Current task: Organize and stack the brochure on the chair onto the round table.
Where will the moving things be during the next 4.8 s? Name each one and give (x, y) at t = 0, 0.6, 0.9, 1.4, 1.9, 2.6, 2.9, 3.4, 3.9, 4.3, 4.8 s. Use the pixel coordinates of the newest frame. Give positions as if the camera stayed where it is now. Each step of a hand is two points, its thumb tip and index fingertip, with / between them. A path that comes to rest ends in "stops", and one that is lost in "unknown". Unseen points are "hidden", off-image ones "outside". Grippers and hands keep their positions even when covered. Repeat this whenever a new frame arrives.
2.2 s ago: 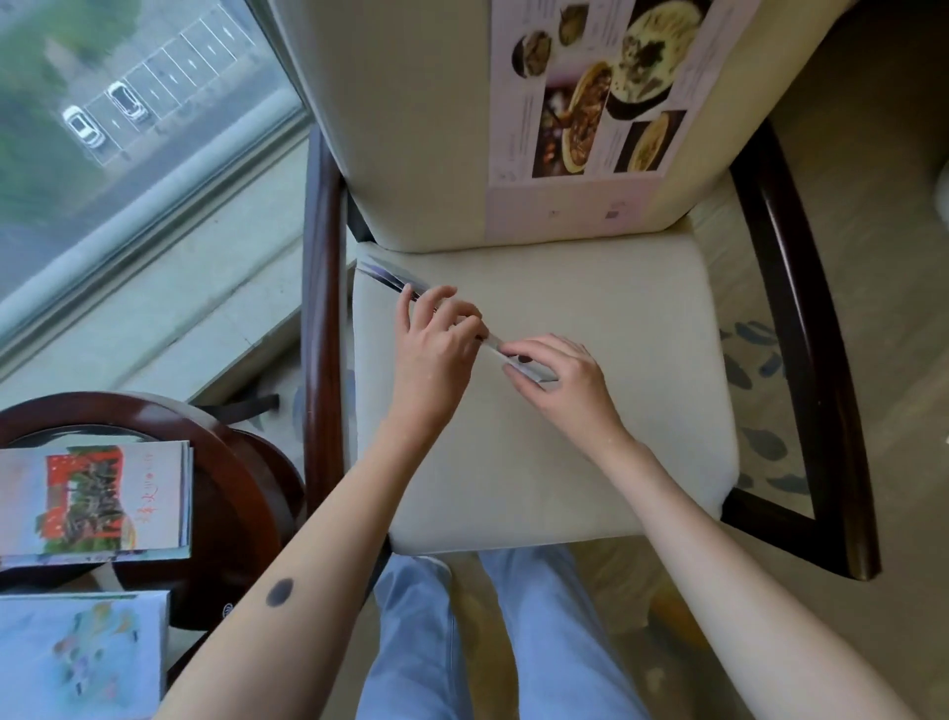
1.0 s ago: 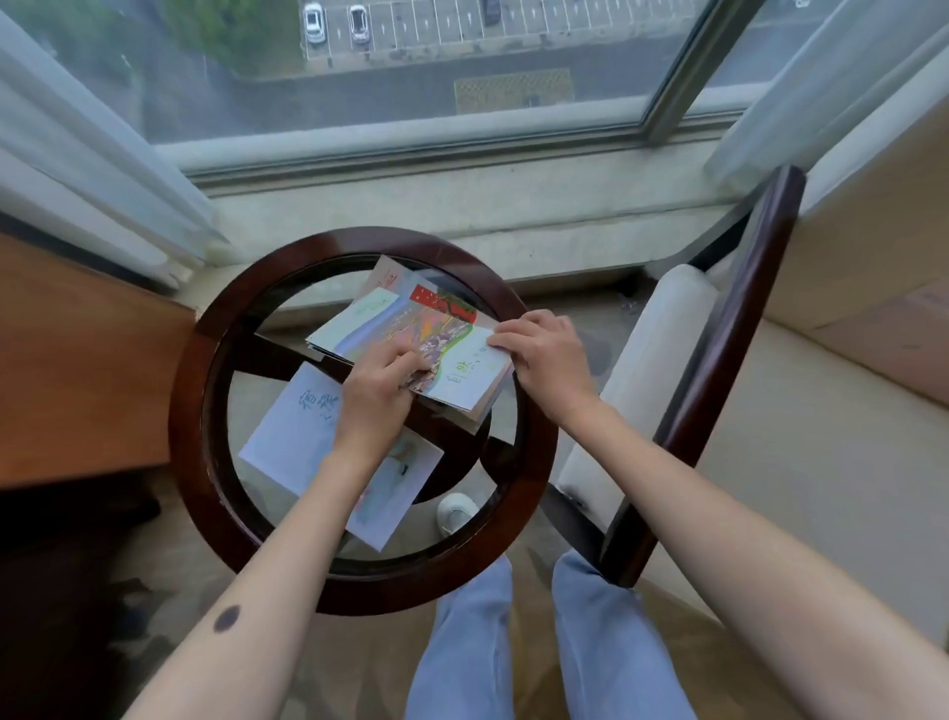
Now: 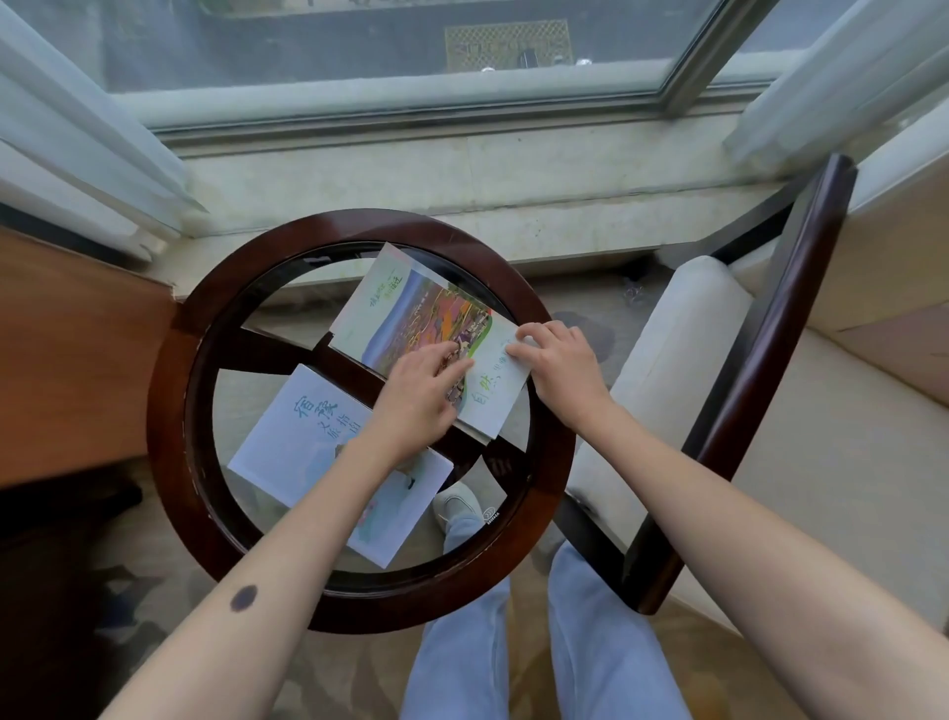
pale green brochure with colorful landscape photo: (432, 340) (433, 339) (430, 341) (407, 334) stops
folding food brochure with crab cover: (908, 349) (908, 349) (908, 349) (908, 349) (908, 349) outside outside outside (832, 499) (764, 491) (720, 490)
left hand: (445, 395)/(468, 355) (423, 354)/(397, 307) (426, 344)/(404, 307) (726, 285)/(718, 257) outside outside outside outside outside/(938, 479) (859, 478)/(856, 478) (810, 524)/(820, 522)
right hand: (540, 367)/(517, 353) (535, 366)/(516, 351) (555, 362)/(520, 339) (882, 315)/(863, 278) outside outside outside outside outside outside (897, 518)/(879, 509)

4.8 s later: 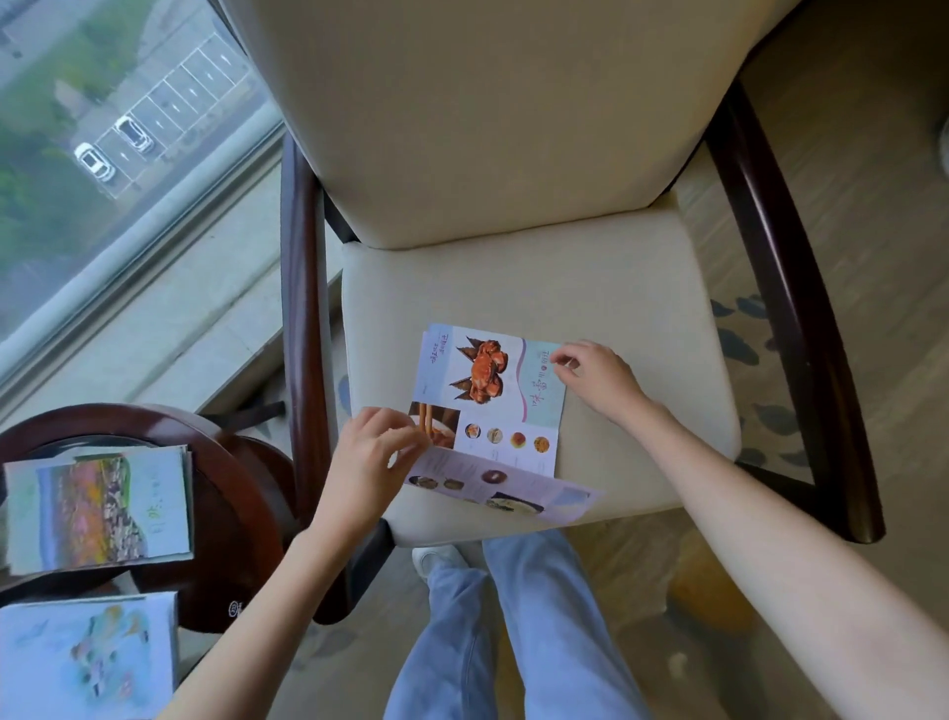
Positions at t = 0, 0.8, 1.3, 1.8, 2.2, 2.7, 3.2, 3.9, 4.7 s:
folding food brochure with crab cover: (492, 416) (498, 428) (498, 430) (497, 432) (497, 436) (496, 398) (476, 360) (459, 312) (480, 277)
left hand: (419, 452)/(420, 447) (420, 458)/(418, 451) (439, 454)/(417, 425) (440, 454)/(413, 424) (438, 455)/(435, 443) (423, 409)/(408, 394) (394, 355)/(390, 336) (357, 279)/(363, 260) (386, 265)/(391, 264)
right hand: (558, 366)/(552, 364) (580, 391)/(574, 384) (569, 405)/(583, 390) (569, 420)/(576, 415) (567, 423)/(567, 413) (566, 434)/(583, 379) (560, 372)/(573, 325) (576, 290)/(576, 281) (593, 237)/(586, 241)

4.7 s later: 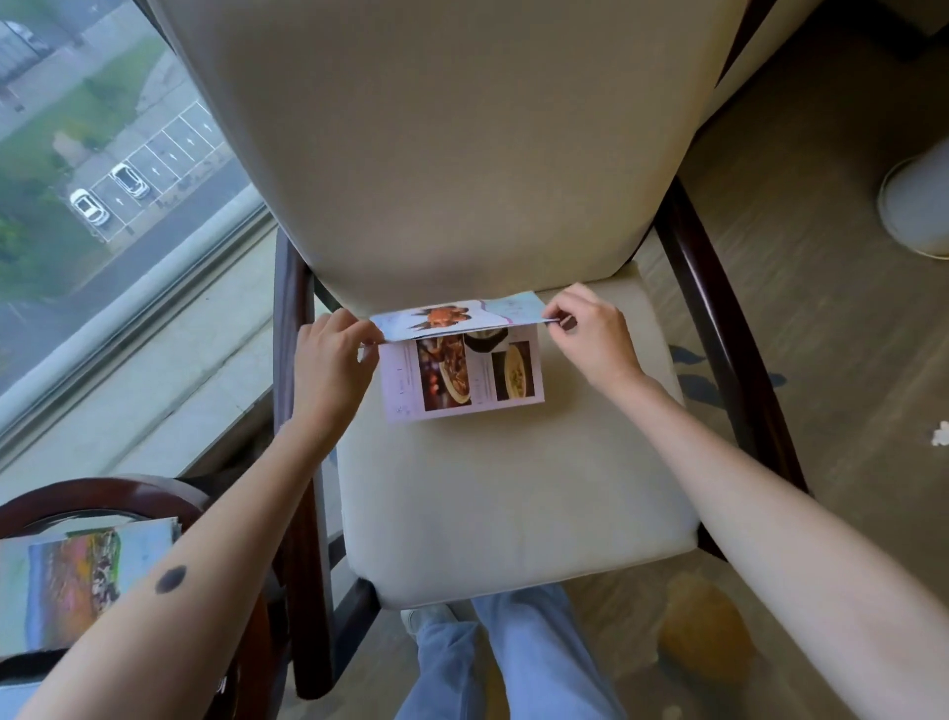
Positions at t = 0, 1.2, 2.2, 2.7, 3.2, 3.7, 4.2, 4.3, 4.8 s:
folding food brochure with crab cover: (460, 349) (473, 402) (481, 358) (188, 454) (34, 623) (72, 596) (83, 584) (83, 583) (89, 578)
left hand: (371, 352)/(376, 351) (449, 438)/(453, 396) (424, 422)/(422, 390) (131, 526)/(128, 515) outside (17, 650)/outside (147, 583)/(121, 554) (124, 581)/(87, 560) (97, 574)/(56, 557)
right hand: (556, 324)/(550, 327) (535, 396)/(544, 383) (558, 348)/(550, 345) (324, 456)/(316, 461) (142, 585)/(150, 572) (165, 568)/(175, 559) (168, 567)/(169, 571) (171, 567)/(173, 567) (171, 568)/(178, 564)

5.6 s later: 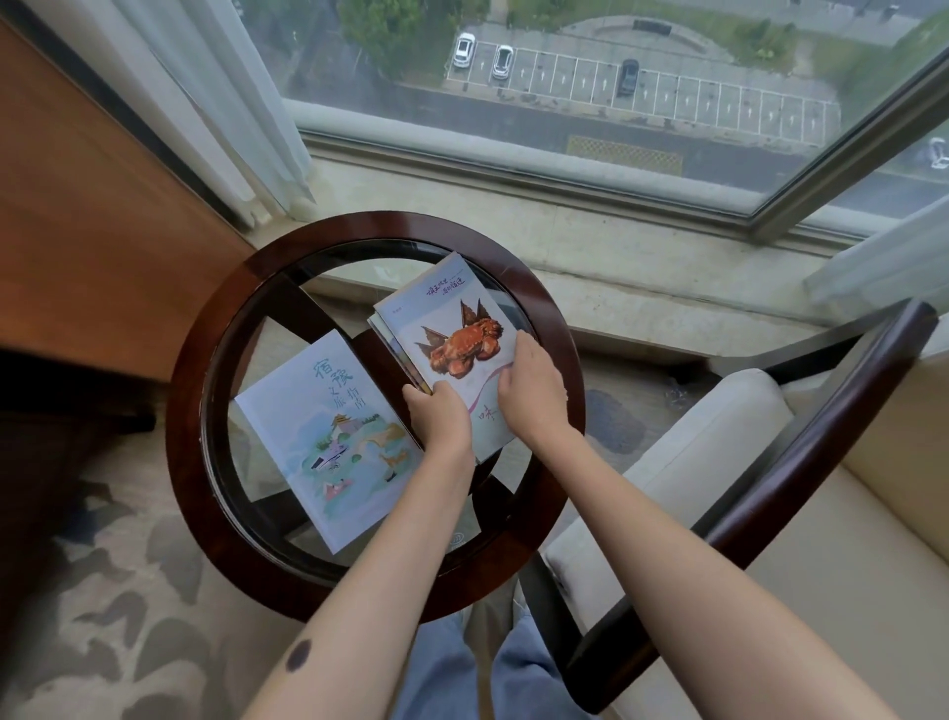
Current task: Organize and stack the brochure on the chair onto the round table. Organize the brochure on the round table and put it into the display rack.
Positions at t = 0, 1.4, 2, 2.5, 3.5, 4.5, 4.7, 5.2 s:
folding food brochure with crab cover: (460, 344) (344, 414) (335, 426) (360, 451) (351, 401) (134, 405) outside hidden
white booklet with blue watercolor illustration: (335, 439) (335, 439) (256, 420) (278, 423) hidden hidden hidden hidden
left hand: (432, 394)/(420, 391) (302, 445)/(297, 432) (302, 447)/(251, 458) (312, 465)/(295, 458) (309, 419)/(278, 384) (59, 449)/(27, 426) outside unknown
right hand: (514, 361)/(515, 338) (387, 397)/(391, 406) (376, 397)/(378, 411) (387, 428)/(414, 406) (415, 390)/(403, 366) (240, 358)/(197, 347) outside unknown

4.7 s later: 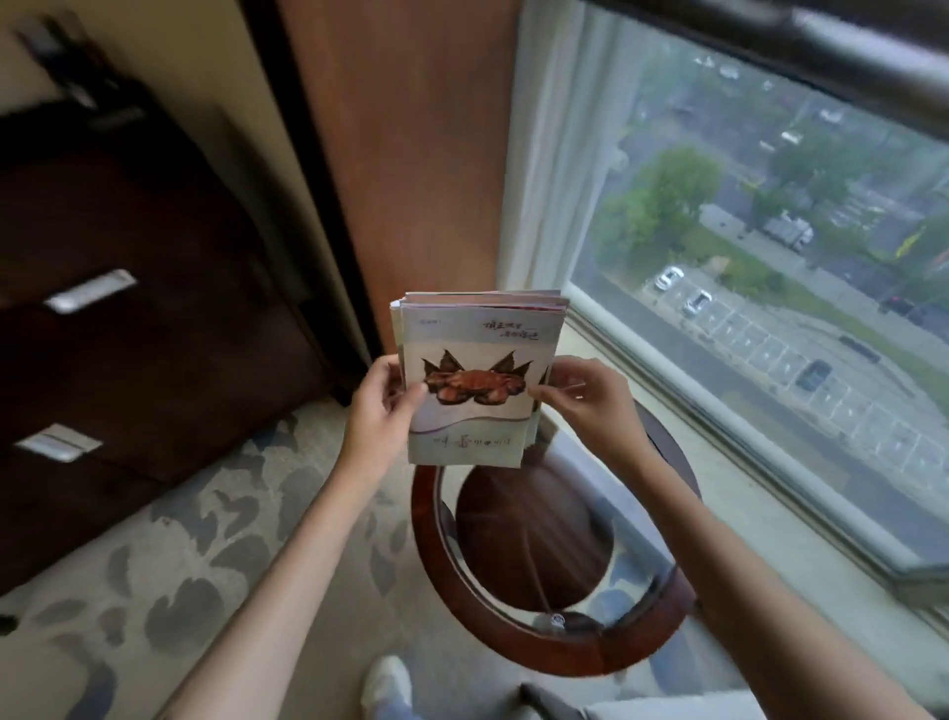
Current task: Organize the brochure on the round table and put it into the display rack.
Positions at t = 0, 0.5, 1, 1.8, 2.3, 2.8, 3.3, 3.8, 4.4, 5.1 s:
folding food brochure with crab cover: (476, 383) outside outside outside outside outside outside outside outside outside
left hand: (424, 384)/(424, 368) outside outside outside outside outside outside outside outside outside
right hand: (534, 388)/(523, 372) (67, 141)/(16, 102) outside outside outside outside outside outside outside outside

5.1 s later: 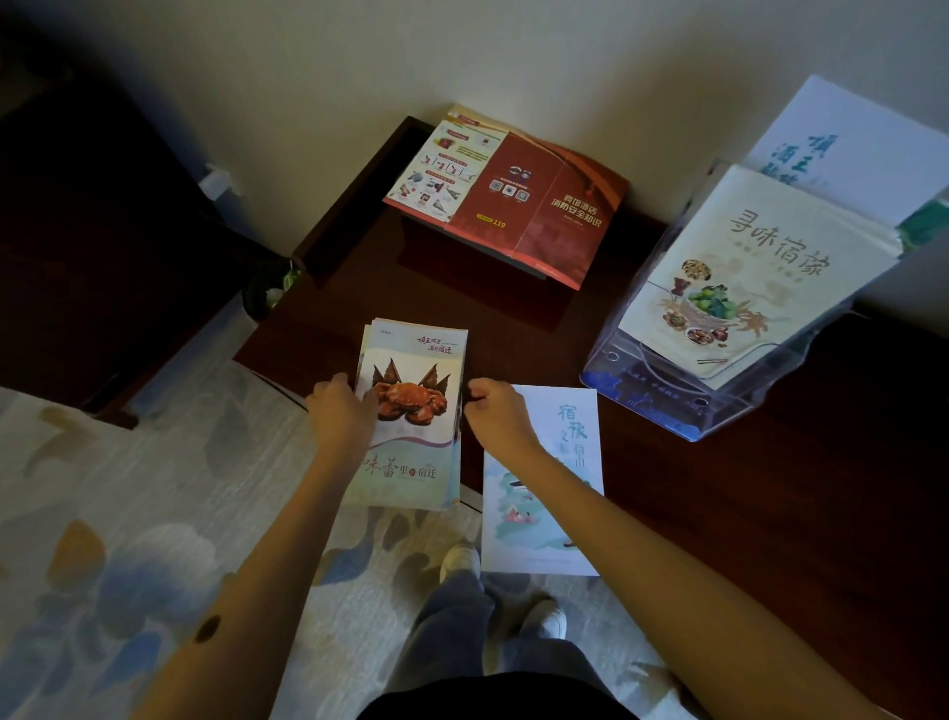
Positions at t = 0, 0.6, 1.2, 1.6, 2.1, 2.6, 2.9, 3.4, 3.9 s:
white booklet with blue watercolor illustration: (543, 480) (539, 477) (549, 477) (679, 327) (876, 202) (805, 241) (753, 279) stops
left hand: (367, 387)/(353, 379) (491, 446)/(479, 430) (507, 438)/(510, 430) (623, 295)/(635, 259) (787, 169)/(794, 138) (730, 207)/(731, 171) (696, 240)/(697, 219) (684, 247)/(683, 230) (470, 282)/(457, 264)
right hand: (481, 400)/(475, 386) (589, 454)/(595, 423) (611, 456)/(607, 453) (775, 318)/(777, 306) outside (891, 255)/(906, 252) (823, 298)/(843, 293) (813, 300)/(850, 289) (628, 292)/(651, 257)

